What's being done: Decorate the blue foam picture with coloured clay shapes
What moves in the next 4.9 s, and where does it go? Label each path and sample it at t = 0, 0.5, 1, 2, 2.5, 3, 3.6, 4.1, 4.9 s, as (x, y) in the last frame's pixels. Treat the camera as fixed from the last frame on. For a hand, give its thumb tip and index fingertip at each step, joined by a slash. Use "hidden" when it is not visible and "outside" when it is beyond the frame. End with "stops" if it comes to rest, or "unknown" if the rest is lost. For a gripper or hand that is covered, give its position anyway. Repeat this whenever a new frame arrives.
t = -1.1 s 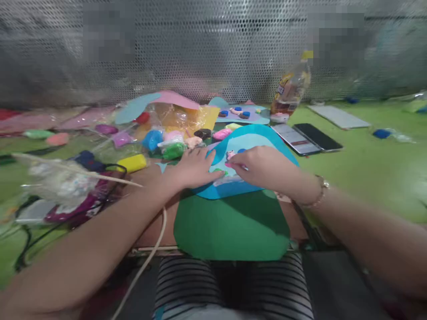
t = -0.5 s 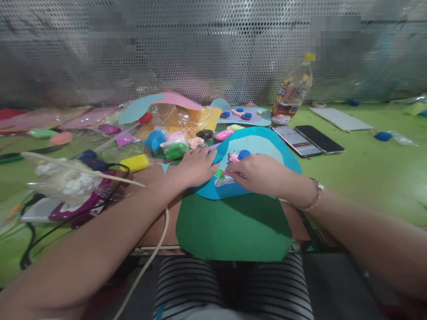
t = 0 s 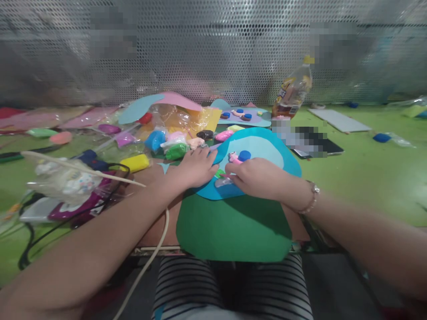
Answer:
thin pink sculpting tool: (228, 176) (227, 172) (228, 175) (228, 170) (236, 165) (238, 163) (240, 164) (238, 166) (235, 166)
right hand: (233, 175)/(232, 176) (236, 171)/(234, 170) (234, 175)/(236, 178) (239, 167)/(239, 171) (235, 163)/(241, 173) (236, 161)/(242, 169) (237, 160)/(245, 169) (234, 164)/(242, 172) (230, 166)/(230, 172)

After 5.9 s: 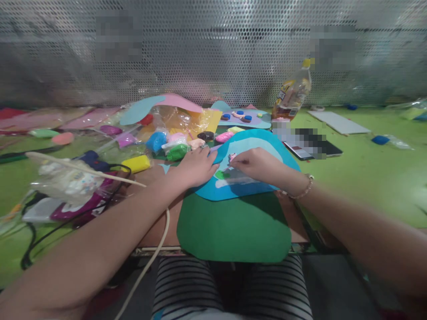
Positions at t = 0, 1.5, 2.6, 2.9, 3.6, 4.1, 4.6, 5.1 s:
blue foam picture with clay snail: (246, 164) (246, 164) (246, 164) (246, 164) (242, 170) (244, 171) (247, 183) (243, 183)
thin pink sculpting tool: (239, 162) (237, 163) (237, 162) (235, 164) (245, 137) (261, 127) (262, 136) (263, 136)
left hand: (218, 164)/(216, 153) (218, 165)/(216, 153) (218, 165)/(216, 154) (217, 164)/(216, 153) (208, 154)/(210, 157) (208, 139)/(205, 142) (210, 157)/(206, 152) (206, 156)/(203, 151)
right hand: (232, 164)/(234, 173) (232, 165)/(230, 172) (234, 164)/(237, 173) (233, 164)/(232, 171) (248, 139)/(241, 139) (263, 129)/(256, 135) (264, 139)/(259, 143) (270, 141)/(262, 142)

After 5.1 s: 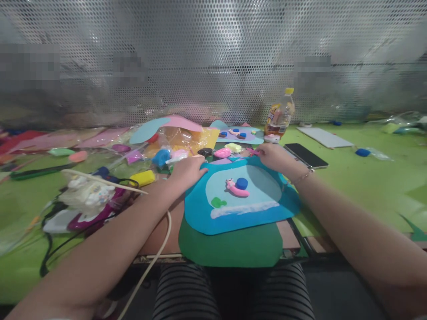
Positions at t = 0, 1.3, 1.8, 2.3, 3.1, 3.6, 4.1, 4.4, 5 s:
packet of pink clay: (223, 153) (223, 153) (223, 153) (223, 153) (223, 153) (227, 151) (214, 162) (210, 161) (214, 163)
left hand: (206, 170)/(203, 165) (205, 164)/(207, 163) (213, 172)/(215, 168) (214, 173)/(215, 168) (192, 161)/(189, 157) (199, 160)/(194, 148) (223, 175)/(221, 152) (216, 169)/(216, 154) (224, 171)/(217, 162)
right hand: (263, 155)/(257, 156) (234, 165)/(227, 159) (234, 165)/(229, 159) (232, 163)/(227, 156) (233, 164)/(227, 155) (236, 159)/(228, 147) (233, 170)/(215, 158) (231, 174)/(214, 166) (232, 165)/(226, 166)

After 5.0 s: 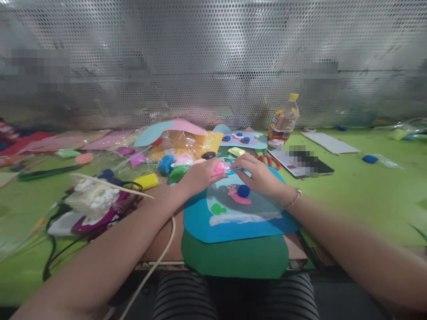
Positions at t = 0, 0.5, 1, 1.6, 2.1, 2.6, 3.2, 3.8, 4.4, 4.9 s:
packet of pink clay: (219, 168) (223, 169) (224, 172) (224, 171) (222, 173) (223, 176) (222, 169) (222, 171) (227, 179) (226, 174)
left hand: (228, 176)/(220, 166) (229, 176)/(221, 169) (230, 179)/(222, 172) stops
right hand: (237, 170)/(230, 171) (234, 169)/(227, 169) (232, 172)/(229, 171) (233, 174)/(232, 173) (229, 177)/(224, 174) (231, 179)/(235, 180) (230, 178)/(226, 172) (235, 171)/(230, 173) (237, 181)/(235, 179) (234, 174)/(234, 174)

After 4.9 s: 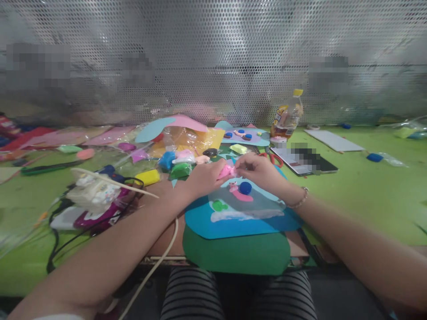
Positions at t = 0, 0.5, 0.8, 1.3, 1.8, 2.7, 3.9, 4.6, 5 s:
packet of pink clay: (227, 171) (226, 166) (223, 167) (227, 170) (225, 169) (217, 170) (218, 168) (217, 165) (216, 165)
tiny piece of pink clay: hidden hidden hidden hidden hidden (238, 161) (225, 170) (224, 182) (221, 196)
left hand: (232, 175)/(221, 171) (231, 170)/(222, 168) (229, 170)/(220, 168) (233, 174)/(223, 171) (231, 174)/(221, 171) (222, 175)/(215, 168) (223, 176)/(224, 177) (222, 178)/(217, 182) (222, 179)/(217, 182)
right hand: (235, 171)/(235, 171) (239, 159)/(242, 160) (234, 166)/(233, 164) (235, 168)/(237, 163) (235, 171)/(233, 171) (237, 162)/(234, 160) (232, 174)/(227, 173) (229, 186)/(226, 184) (228, 196)/(223, 203)

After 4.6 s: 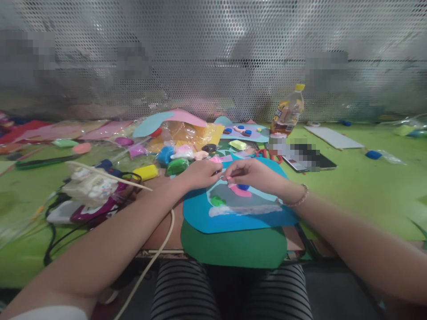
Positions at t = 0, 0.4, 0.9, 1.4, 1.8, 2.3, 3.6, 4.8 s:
tiny piece of pink clay: (223, 178) (220, 191) (221, 197) (221, 195) (222, 197) (221, 196) (218, 196) hidden
right hand: (228, 182)/(225, 179) (227, 191)/(222, 198) (225, 197)/(222, 204) (225, 195)/(222, 200) (225, 198)/(218, 199) (228, 196)/(218, 198) (232, 200)/(222, 202) (227, 196)/(224, 202)

